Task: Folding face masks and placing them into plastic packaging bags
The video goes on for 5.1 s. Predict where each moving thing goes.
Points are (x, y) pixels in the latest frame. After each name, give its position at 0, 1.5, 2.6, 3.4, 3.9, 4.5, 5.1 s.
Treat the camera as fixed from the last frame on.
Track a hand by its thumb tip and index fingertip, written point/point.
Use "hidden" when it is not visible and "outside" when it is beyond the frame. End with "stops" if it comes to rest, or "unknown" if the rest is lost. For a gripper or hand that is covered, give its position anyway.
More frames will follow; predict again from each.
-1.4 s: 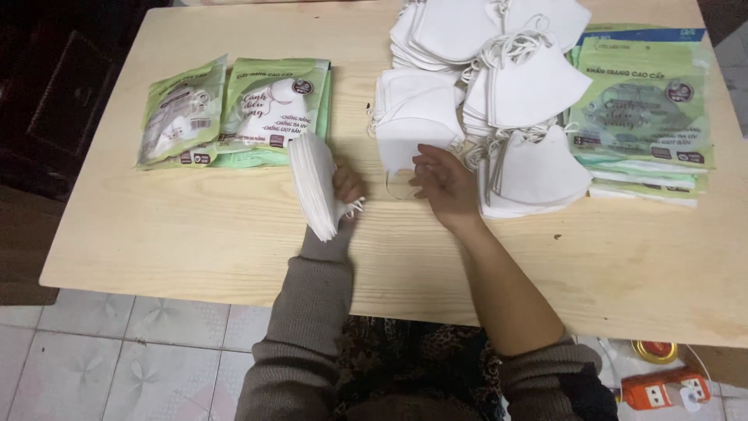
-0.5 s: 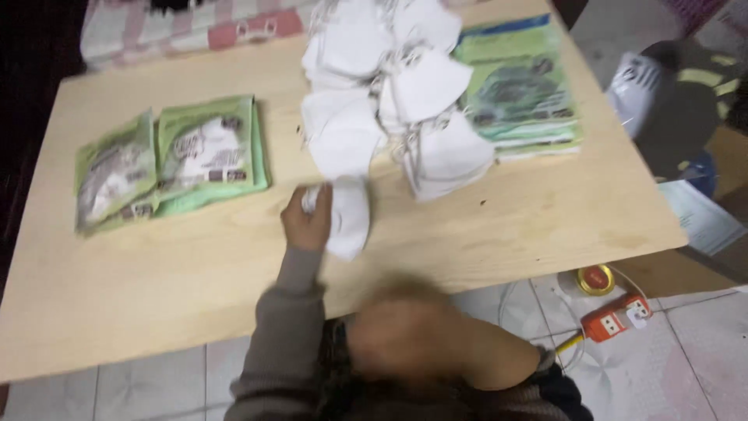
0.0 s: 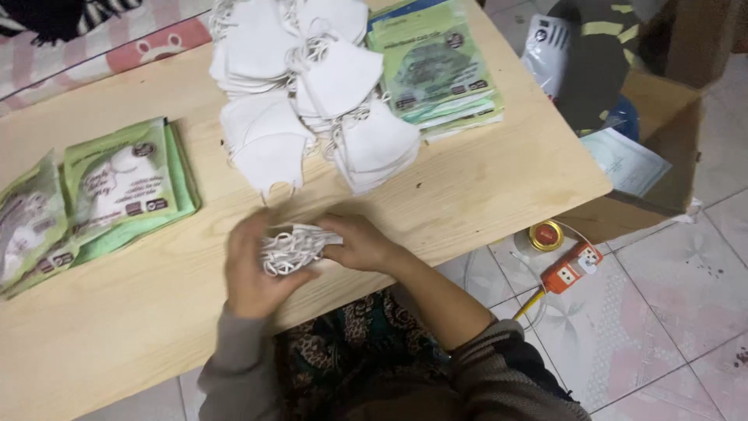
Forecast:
stack of white face masks: (297, 248) (230, 229) (83, 342) (387, 216) (383, 222) (387, 220) (320, 257)
light green plastic mask bag: (430, 63) (431, 64) (253, 262) (262, 258) (238, 282) (216, 283) (240, 287)
left hand: (321, 274)/(270, 217) (249, 243)/(244, 241) (123, 348)/(117, 339) (334, 282)/(295, 247) (269, 279)/(261, 265) (269, 285)/(248, 257) (280, 275)/(276, 257)
right hand: (317, 252)/(309, 232) (444, 121)/(439, 93) (221, 298)/(210, 240) (383, 230)/(387, 207) (383, 229)/(384, 200) (387, 229)/(387, 201) (331, 269)/(324, 249)

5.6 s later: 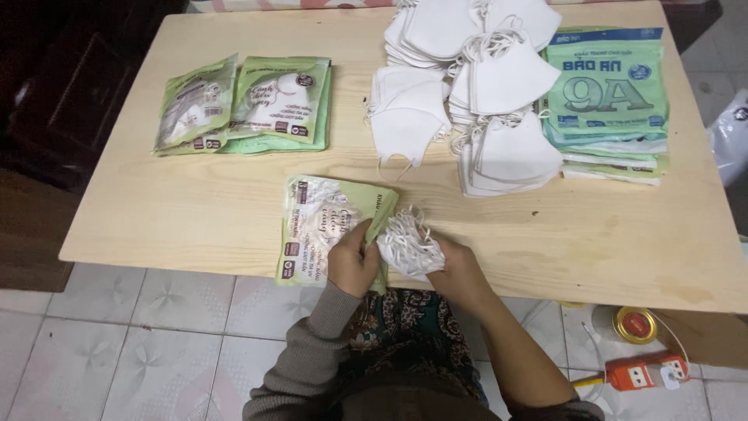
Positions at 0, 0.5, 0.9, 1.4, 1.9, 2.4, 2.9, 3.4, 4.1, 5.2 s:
stack of white face masks: (410, 247) (411, 247) (384, 251) (375, 252) (397, 272) hidden hidden hidden hidden hidden
light green plastic mask bag: (334, 232) (343, 224) (354, 229) (396, 255) (409, 271) (399, 244) (401, 248) (406, 247) (120, 163) (193, 100)
left hand: (372, 244)/(371, 221) (376, 239)/(375, 215) (400, 257)/(405, 233) (435, 300)/(424, 265) (386, 262)/(387, 255) (395, 273)/(416, 253) (399, 281)/(415, 263) (381, 290)/(418, 252) (143, 205)/(114, 205) (270, 137)/(241, 81)
right hand: (416, 260)/(414, 235) (412, 262)/(411, 245) (400, 269)/(388, 251) (416, 247)/(410, 234) (469, 220)/(465, 212) (438, 244)/(430, 232) (378, 242)/(371, 225) (463, 264)/(455, 246) (479, 253)/(472, 245) (429, 220)/(423, 212)

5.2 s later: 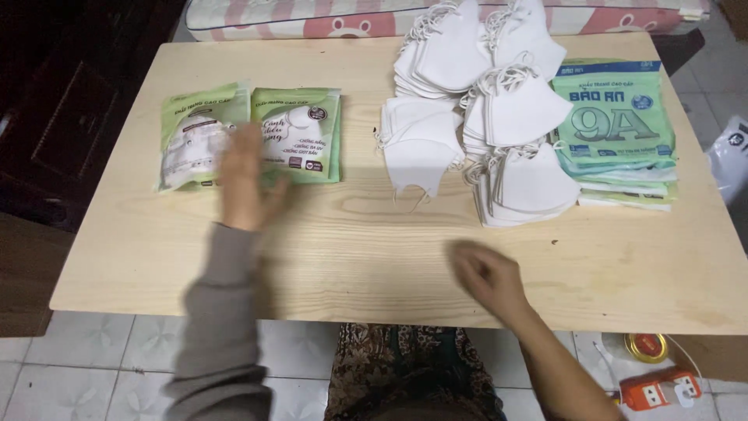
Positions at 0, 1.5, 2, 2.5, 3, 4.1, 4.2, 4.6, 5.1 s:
left hand: (286, 176)/(260, 122) (373, 194)/(383, 196) (373, 207)/(382, 207) (372, 202)/(378, 199) (368, 197)/(375, 192) (345, 203)/(352, 191) (339, 203)/(348, 192) (343, 203)/(350, 191) (366, 194)/(374, 188)
right hand: (457, 258)/(450, 250) (418, 183)/(427, 162) (435, 189)/(436, 159) (436, 183)/(437, 172) (443, 176)/(446, 172) (423, 196)/(434, 164) (422, 196)/(434, 160) (437, 178)/(438, 155) (446, 164)/(448, 156)

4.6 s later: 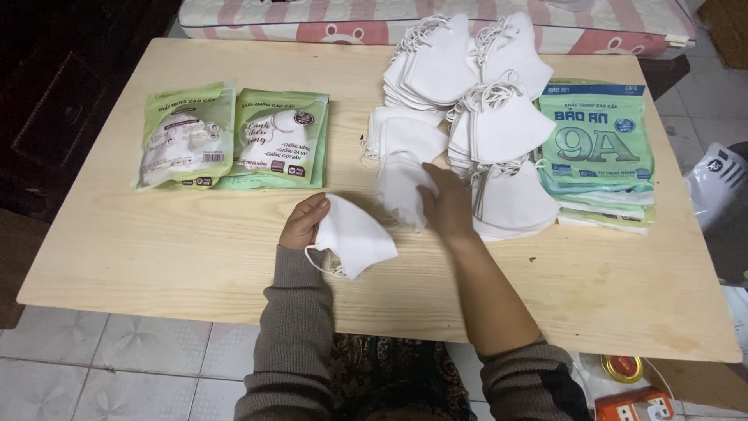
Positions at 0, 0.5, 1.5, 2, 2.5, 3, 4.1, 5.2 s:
bunch of folded white face masks: (353, 236) (372, 225) (380, 225) (380, 228) (383, 230) (378, 228) (381, 221) (378, 220)
left hand: (327, 206)/(335, 194) (350, 198)/(358, 192) (360, 198)/(367, 191) (358, 200)/(364, 195) (358, 202)/(364, 196) (357, 201)/(362, 195) (361, 197)/(367, 190) (354, 200)/(357, 189)
right hand: (422, 186)/(423, 163) (431, 173)/(433, 165) (414, 184)/(411, 176) (422, 189)/(426, 158) (423, 187)/(430, 154) (440, 169)/(447, 157) (410, 196)/(415, 188) (427, 180)/(433, 172)

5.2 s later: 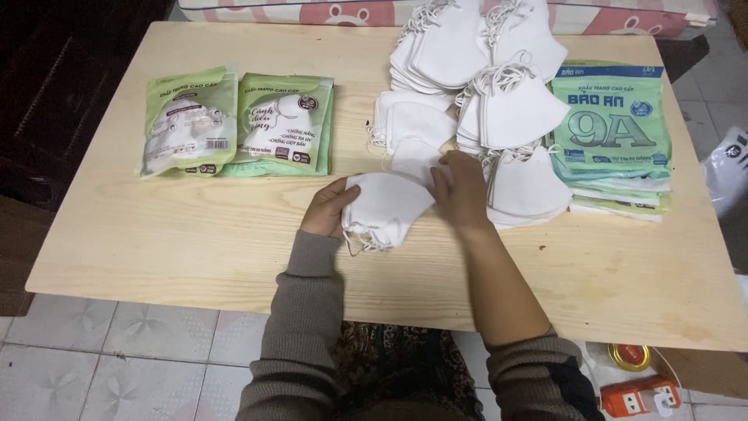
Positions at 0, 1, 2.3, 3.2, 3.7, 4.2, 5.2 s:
bunch of folded white face masks: (383, 209) (384, 213) (351, 191) (378, 210) (392, 217) (362, 199) (389, 219)
left hand: (359, 189)/(362, 177) (362, 186)/(369, 179) (324, 177)/(326, 158) (364, 189)/(366, 174) (369, 188)/(377, 176) (334, 181)/(336, 164) (366, 191)/(369, 181)
right hand: (434, 168)/(440, 160) (413, 188)/(412, 180) (422, 188)/(431, 158) (456, 177)/(462, 168) (407, 196)/(410, 184) (437, 196)/(446, 163) (412, 190)/(412, 179)

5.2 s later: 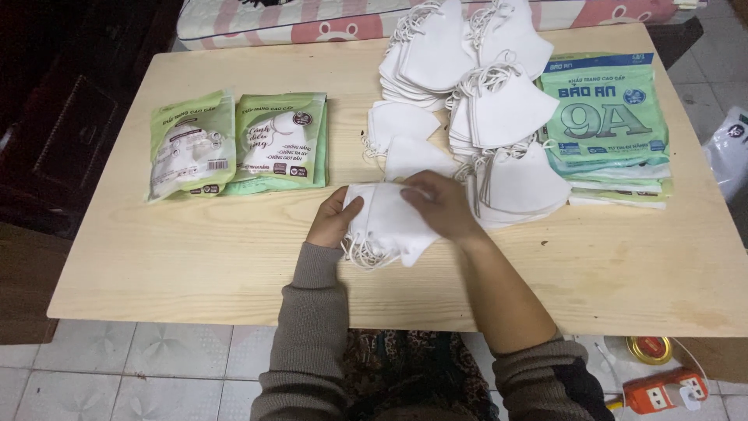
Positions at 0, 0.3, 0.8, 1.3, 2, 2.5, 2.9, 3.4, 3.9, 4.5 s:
bunch of folded white face masks: (386, 223) (385, 227) (366, 208) (366, 214) (353, 222) (363, 208) (377, 214) (378, 214) (380, 213) (379, 224)
single white face mask: hidden hidden (409, 157) (405, 156) (392, 183) (433, 155) (397, 202) (390, 203) (384, 203) (399, 193)
left hand: (362, 198)/(365, 188) (364, 197)/(371, 188) (342, 196)/(324, 162) (346, 205)/(344, 190) (329, 209)/(327, 197) (342, 197)/(340, 185) (345, 183)/(360, 184) (335, 180)/(358, 189) (341, 178)/(365, 189) (357, 190)/(366, 190)
right hand: (405, 193)/(405, 183) (393, 199)/(394, 189) (417, 170)/(430, 142) (404, 180)/(430, 136) (393, 194)/(413, 170) (451, 152)/(465, 132) (414, 187)/(414, 168) (405, 187)/(408, 171) (400, 187)/(401, 177) (419, 172)/(423, 164)

